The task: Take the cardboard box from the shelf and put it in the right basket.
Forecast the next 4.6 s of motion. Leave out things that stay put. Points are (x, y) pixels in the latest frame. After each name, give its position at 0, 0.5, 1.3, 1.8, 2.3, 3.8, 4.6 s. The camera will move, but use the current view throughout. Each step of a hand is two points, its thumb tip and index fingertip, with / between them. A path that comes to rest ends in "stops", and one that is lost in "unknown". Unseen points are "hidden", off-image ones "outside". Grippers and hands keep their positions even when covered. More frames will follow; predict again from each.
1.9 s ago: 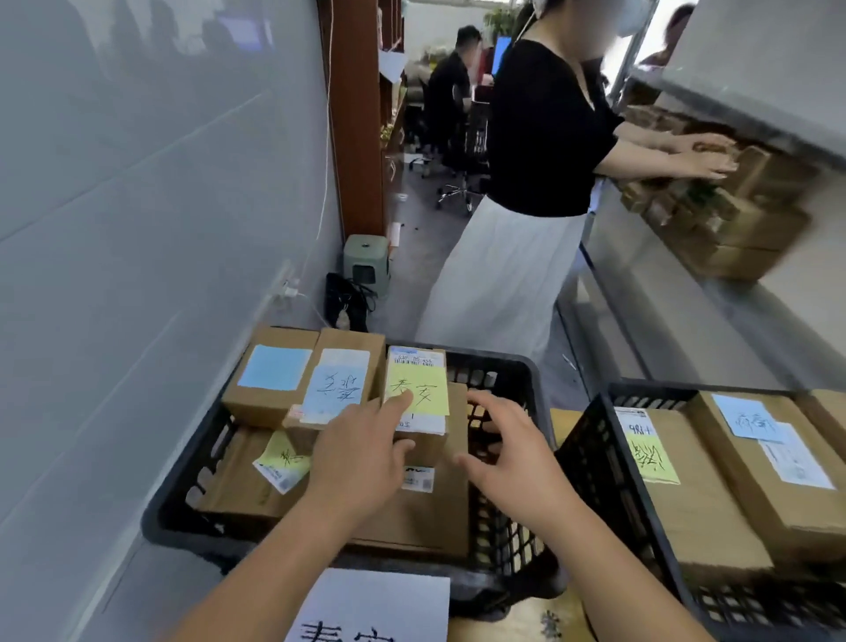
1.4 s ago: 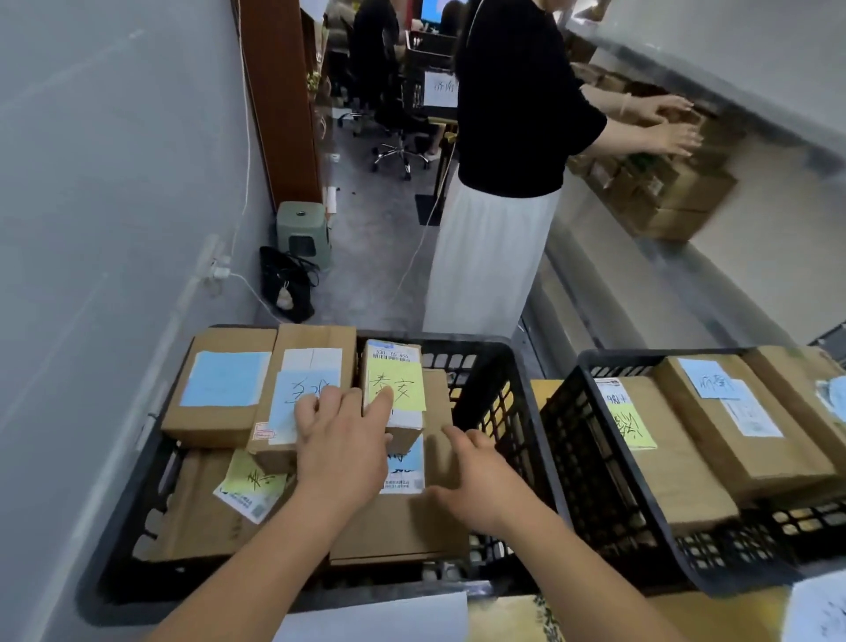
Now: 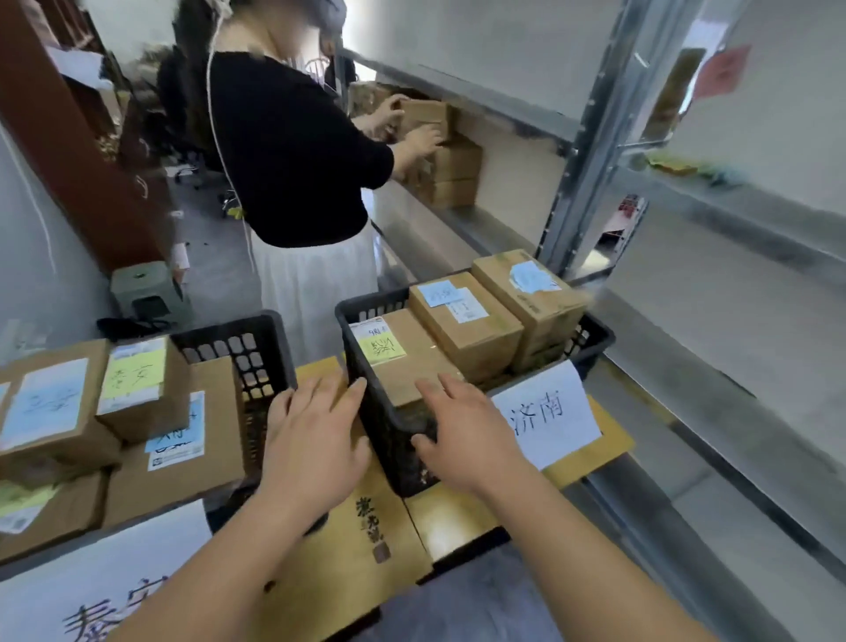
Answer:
small cardboard box with blue note: hidden outside outside outside outside (674, 511) (469, 407)
left hand: (369, 438)/(360, 378) (664, 498)/(667, 428) outside outside outside (649, 582)/(668, 508) (479, 460)/(448, 392)
right hand: (415, 432)/(419, 372) (710, 513)/(716, 451) outside outside outside (698, 590)/(709, 503) (497, 462)/(487, 397)

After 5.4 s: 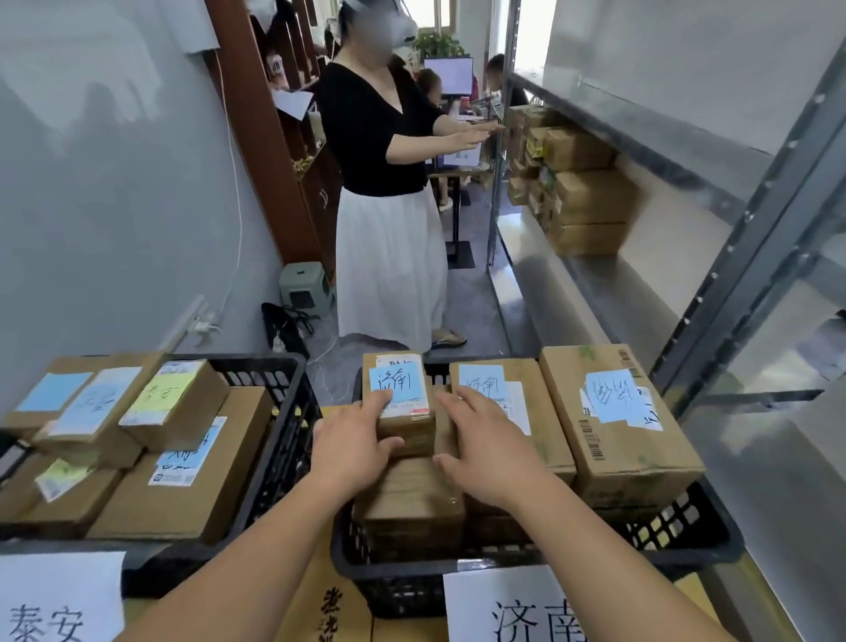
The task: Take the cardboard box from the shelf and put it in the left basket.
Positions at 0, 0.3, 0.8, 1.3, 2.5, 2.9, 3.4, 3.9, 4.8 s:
left hand: (403, 432)/(386, 387) (398, 437)/(382, 376) (492, 544)/(506, 450) outside unknown
right hand: (435, 452)/(436, 381) (440, 456)/(448, 390) (513, 529)/(558, 458) outside unknown

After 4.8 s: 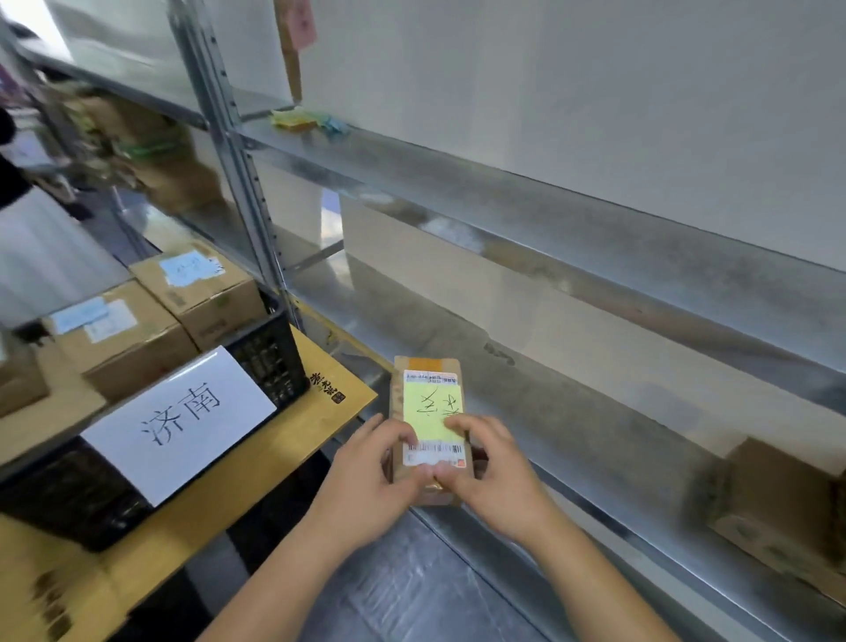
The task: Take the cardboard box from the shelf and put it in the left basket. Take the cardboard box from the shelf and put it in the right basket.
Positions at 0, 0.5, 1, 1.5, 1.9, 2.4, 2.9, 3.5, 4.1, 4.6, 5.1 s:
orange-taped cardboard box with yellow note: (431, 426) (234, 411) outside outside outside outside outside outside outside outside outside
left hand: (433, 465)/(418, 441) (229, 469)/(215, 411) outside outside outside outside outside outside outside outside outside
right hand: (433, 465)/(445, 420) (240, 471)/(250, 397) (20, 472)/(16, 401) outside outside outside outside outside outside outside outside

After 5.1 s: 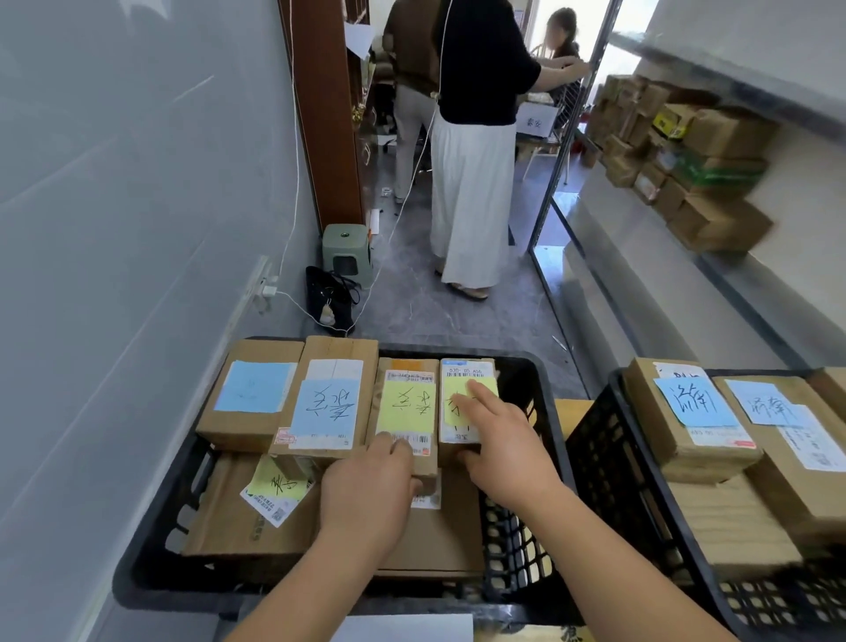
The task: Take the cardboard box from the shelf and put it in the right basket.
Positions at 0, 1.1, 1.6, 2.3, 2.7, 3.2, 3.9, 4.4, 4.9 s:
left hand: (422, 468)/(403, 443) outside/(757, 562) outside unknown
right hand: (466, 449)/(455, 388) outside/(838, 585) outside unknown

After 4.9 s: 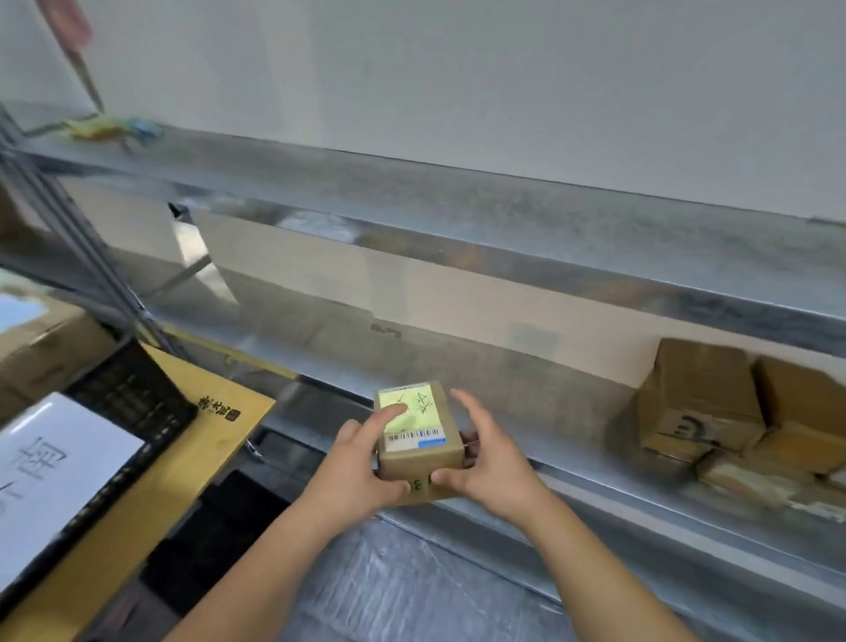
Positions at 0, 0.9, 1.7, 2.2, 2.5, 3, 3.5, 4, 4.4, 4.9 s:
cardboard box with yellow note and blue-marked barcode label: (418, 438) outside hidden hidden hidden hidden hidden hidden hidden hidden
left hand: (409, 488)/(408, 407) outside unknown
right hand: (433, 481)/(448, 389) outside outside unknown

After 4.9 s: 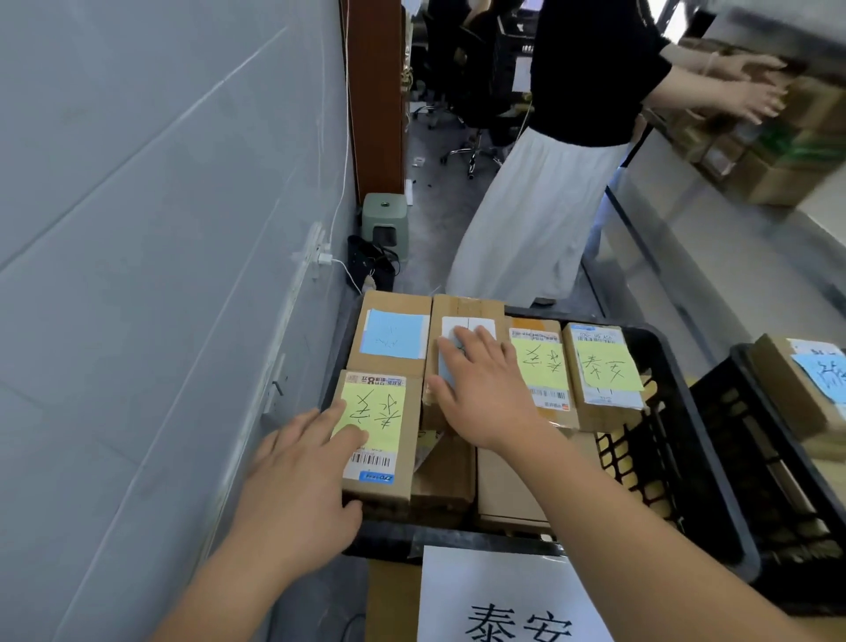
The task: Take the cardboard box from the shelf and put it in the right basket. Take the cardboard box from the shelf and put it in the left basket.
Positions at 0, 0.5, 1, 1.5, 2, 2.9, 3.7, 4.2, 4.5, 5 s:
cardboard box with yellow note and blue-marked barcode label: (373, 433) (357, 413) (357, 413) hidden hidden hidden hidden hidden hidden hidden
left hand: (363, 489)/(368, 419) (505, 507)/(465, 398) outside outside unknown
right hand: (432, 372)/(441, 333) (544, 448)/(543, 392) outside outside unknown

